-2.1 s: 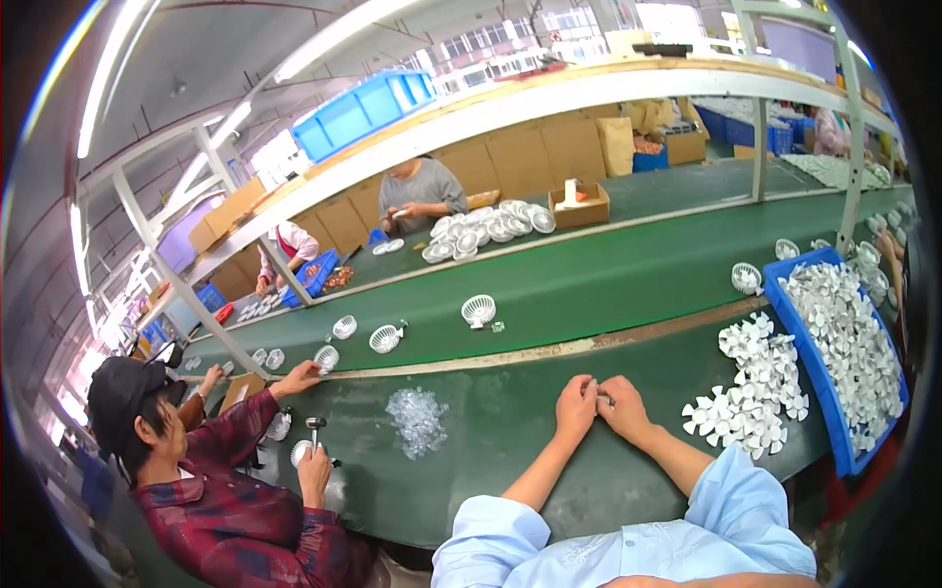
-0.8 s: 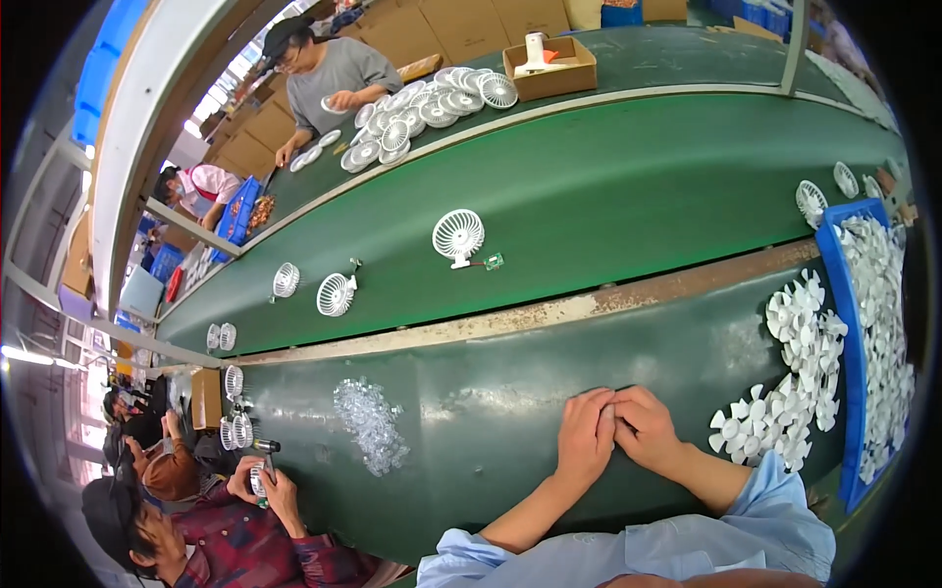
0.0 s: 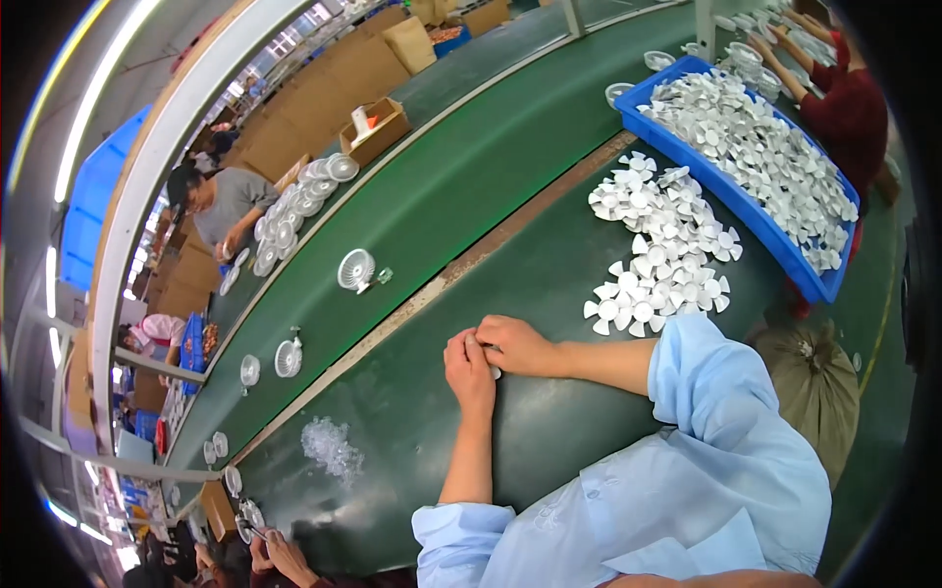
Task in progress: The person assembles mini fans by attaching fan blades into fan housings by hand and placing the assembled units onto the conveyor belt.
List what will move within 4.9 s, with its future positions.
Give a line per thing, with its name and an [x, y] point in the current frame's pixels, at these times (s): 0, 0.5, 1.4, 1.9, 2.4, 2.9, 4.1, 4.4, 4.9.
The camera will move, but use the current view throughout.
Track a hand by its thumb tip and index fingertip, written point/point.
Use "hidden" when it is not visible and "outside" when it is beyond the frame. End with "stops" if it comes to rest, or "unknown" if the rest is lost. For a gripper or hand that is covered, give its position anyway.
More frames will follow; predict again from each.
white round fan housing: [289, 357] [289, 357] [289, 357] [289, 357] [289, 357] [289, 357] [289, 357] [289, 357] [376, 287]
white fan blade: [495, 367] [501, 358] [513, 352] [513, 352] [517, 330] [526, 330] [526, 330] [508, 343] [501, 360]
left hand: [472, 336]/[475, 331] [476, 330]/[479, 323] [484, 329]/[487, 324] [485, 328]/[487, 324] [488, 324]/[490, 321] [492, 330]/[490, 327] [495, 328]/[491, 322] [475, 326]/[469, 318] [390, 295]/[384, 280]

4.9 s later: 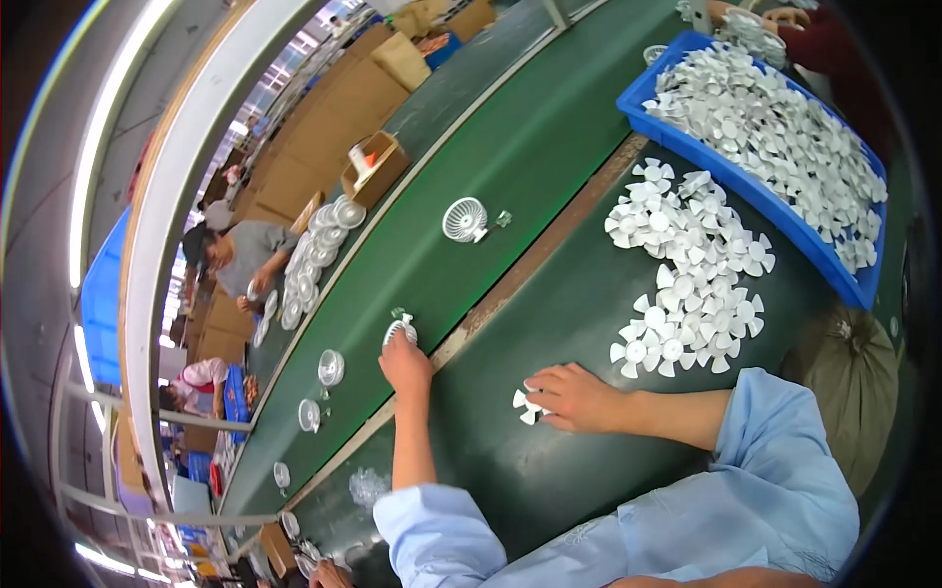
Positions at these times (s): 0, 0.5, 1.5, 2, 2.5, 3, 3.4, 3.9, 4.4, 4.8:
white round fan housing: [465, 219] [472, 208] [488, 388] [488, 388] [488, 388] [502, 384] [504, 409] [522, 464] [508, 491] [519, 482]
white round fan housing: [399, 337] [448, 472] stops
white round fan housing: [331, 367] [331, 367] [331, 367] [352, 330] [409, 410] [415, 427] stops
white round fan housing: [309, 415] [309, 415] [320, 401] [349, 366] [383, 441] [395, 462] stops
white fan blade: [530, 404] [531, 407] [543, 378] [537, 376] [532, 379] [579, 405] [609, 432] [510, 503] [504, 491] [518, 481]
left hand: [412, 348]/[403, 333] [473, 242]/[463, 217] [341, 391]/[321, 383] [367, 345]/[366, 339] [403, 428]/[405, 420] [496, 351]/[497, 337] [491, 391]/[500, 384] [508, 432]/[531, 424] [531, 440]/[530, 425] [540, 434]/[533, 421]
right hand: [547, 422]/[531, 401] [547, 428]/[529, 405] [570, 382]/[549, 368] [571, 376]/[548, 362] [563, 376]/[546, 359] [593, 390]/[582, 376] [621, 413]/[613, 393] [560, 458]/[543, 446] [548, 443]/[540, 419] [553, 435]/[561, 417]

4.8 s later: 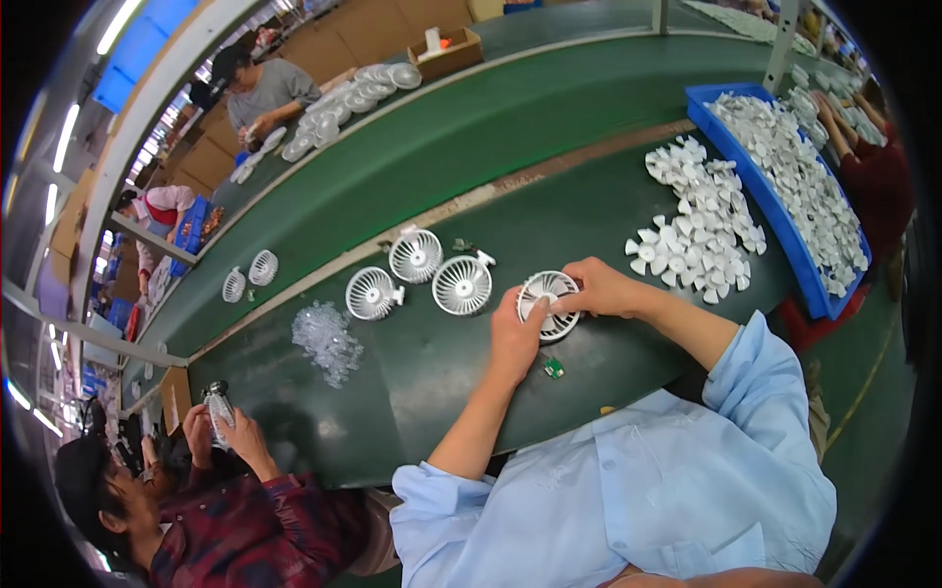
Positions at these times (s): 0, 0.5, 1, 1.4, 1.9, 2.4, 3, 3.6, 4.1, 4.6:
white round fan housing: [549, 304] [559, 130] stops
white round fan housing: [462, 285] [484, 303] [507, 325] [526, 311] [525, 300] [543, 303] [555, 175] [564, 125] stops
white round fan housing: [415, 254] [415, 254] [415, 254] [415, 254] [415, 254] [415, 254] [415, 254] [530, 307] [541, 289] [522, 279]
white fan blade: [549, 303] [557, 125] stops
white fan blade: hidden hidden [596, 275] [588, 295] [571, 298] [546, 300] [557, 174] [562, 124] stops
white fan blade: hidden hidden hidden hidden hidden hidden hidden [658, 232] [643, 251] hidden
left hand: [544, 302]/[536, 292] [514, 303]/[500, 283] [503, 311]/[495, 291] [502, 302]/[497, 300] [498, 287]/[517, 286] [530, 297]/[529, 289] [484, 284]/[447, 258] [525, 288]/[507, 284] [523, 277]/[518, 278] [520, 276]/[522, 265]
right hand: [556, 307]/[564, 296] [625, 258]/[612, 229] [610, 266]/[596, 247] [604, 309]/[598, 287] [574, 310]/[569, 279] [553, 304]/[547, 278] [568, 208]/[566, 206] [670, 258]/[664, 236] [645, 266]/[630, 234] [617, 279]/[599, 252]

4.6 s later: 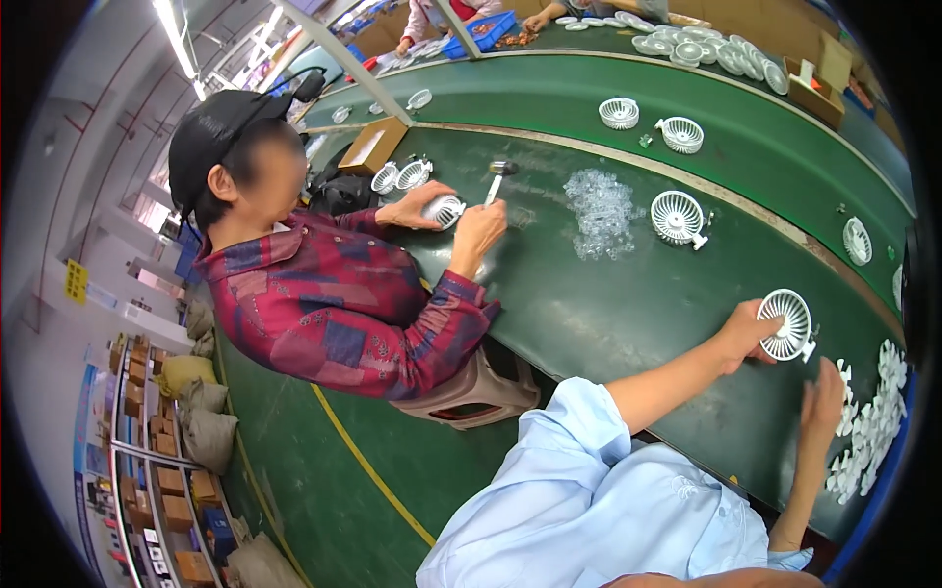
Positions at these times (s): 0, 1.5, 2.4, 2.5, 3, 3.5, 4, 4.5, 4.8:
white round fan housing: [783, 323] [793, 330] [814, 278] [827, 213] [859, 212] stops
white round fan housing: [681, 134] [681, 134] [681, 134] [681, 134] [785, 158] [839, 271] [829, 338] [833, 332] [830, 327]
white fan blade: hidden [805, 332] [816, 275] [829, 213] [861, 212] stops
white fan blade: hidden hidden hidden hidden hidden [851, 371] [842, 375] [801, 336] [800, 327]
left hand: [784, 320]/[787, 314] [771, 305]/[778, 320] [773, 304]/[767, 289] [762, 302]/[758, 286] [759, 308]/[759, 296] [738, 257]/[753, 272] [766, 307]/[775, 321] [775, 310]/[780, 320] [776, 323]/[775, 315]
right hand: [813, 394]/[825, 363] [773, 354]/[784, 332] [812, 288]/[817, 283] [835, 218]/[840, 212] [760, 195]/[759, 177] [795, 319]/[798, 302] [833, 388]/[838, 372] [775, 351]/[784, 330] [781, 344]/[798, 319]

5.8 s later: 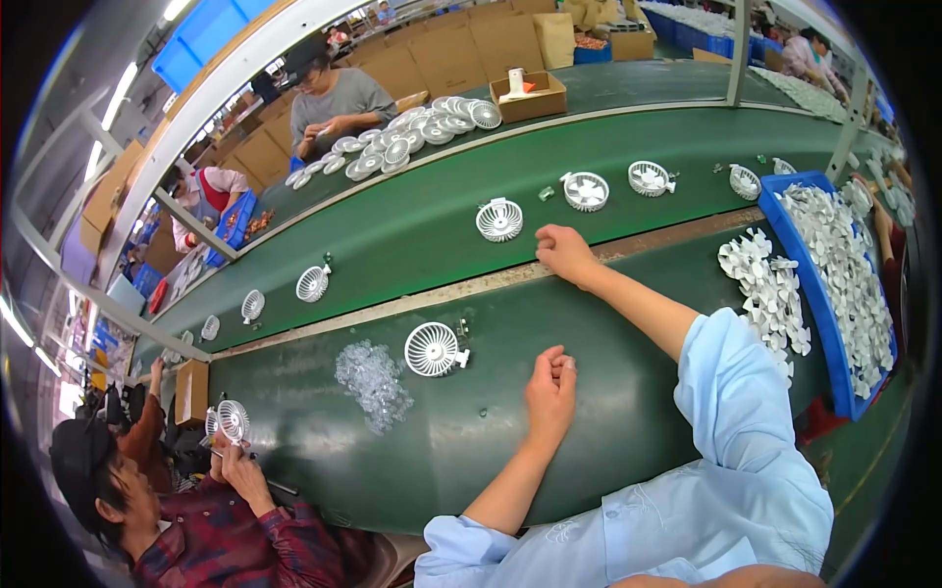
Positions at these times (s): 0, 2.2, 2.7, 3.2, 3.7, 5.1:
white round fan housing: [431, 348] [431, 348] [431, 348] [431, 348] [431, 348] [482, 342]
white round fan housing: [499, 219] [610, 349] [615, 353] [585, 363] [582, 364] [623, 186]
white fan blade: hidden hidden hidden [718, 293] [574, 373] [622, 186]
left hand: [569, 362]/[561, 351] [598, 350]/[592, 343] [610, 360]/[608, 342] [569, 358]/[582, 351] [583, 365]/[585, 356] [533, 353]/[516, 340]

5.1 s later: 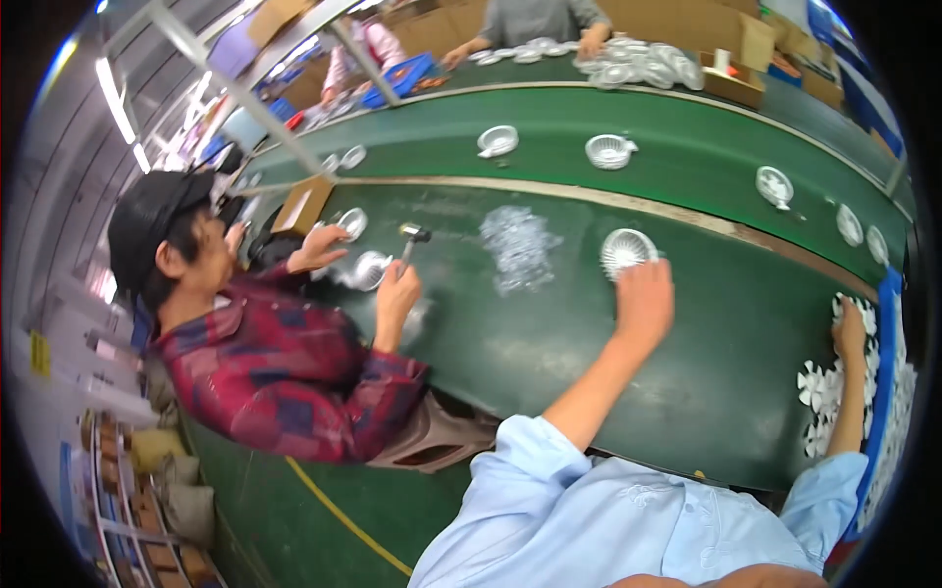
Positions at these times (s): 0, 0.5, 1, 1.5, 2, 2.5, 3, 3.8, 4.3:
white round fan housing: [629, 256] [680, 302] [694, 303] [697, 308] [703, 315] [717, 318] [822, 216] stops
white round fan housing: [608, 151] [608, 151] [608, 151] [608, 151] [608, 151] [608, 151] [608, 151] [689, 193] [652, 286]
white round fan housing: [497, 141] [497, 141] [497, 141] [497, 141] [497, 141] [497, 141] [497, 141] [654, 175] [590, 270]
white fan blade: [849, 310] [842, 296] [756, 328] [732, 314] [703, 310] [716, 316] [822, 215] stops
white fan blade: hidden hidden hidden hidden hidden hidden [837, 305] [792, 320] [769, 341]
left hand: [665, 288]/[657, 268] [662, 291]/[656, 276] [682, 296]/[684, 291] [684, 287]/[695, 296] [699, 311]/[699, 303] [701, 320]/[696, 308] [656, 224]/[653, 191] [680, 187]/[687, 185] [648, 288]/[654, 283]
right hand: [843, 322]/[845, 295] [846, 298]/[847, 278] [768, 335]/[771, 308] [733, 327]/[745, 302] [712, 324]/[725, 293] [723, 318]/[728, 316] [831, 316]/[834, 305] [786, 341]/[791, 320] [766, 352]/[769, 340]

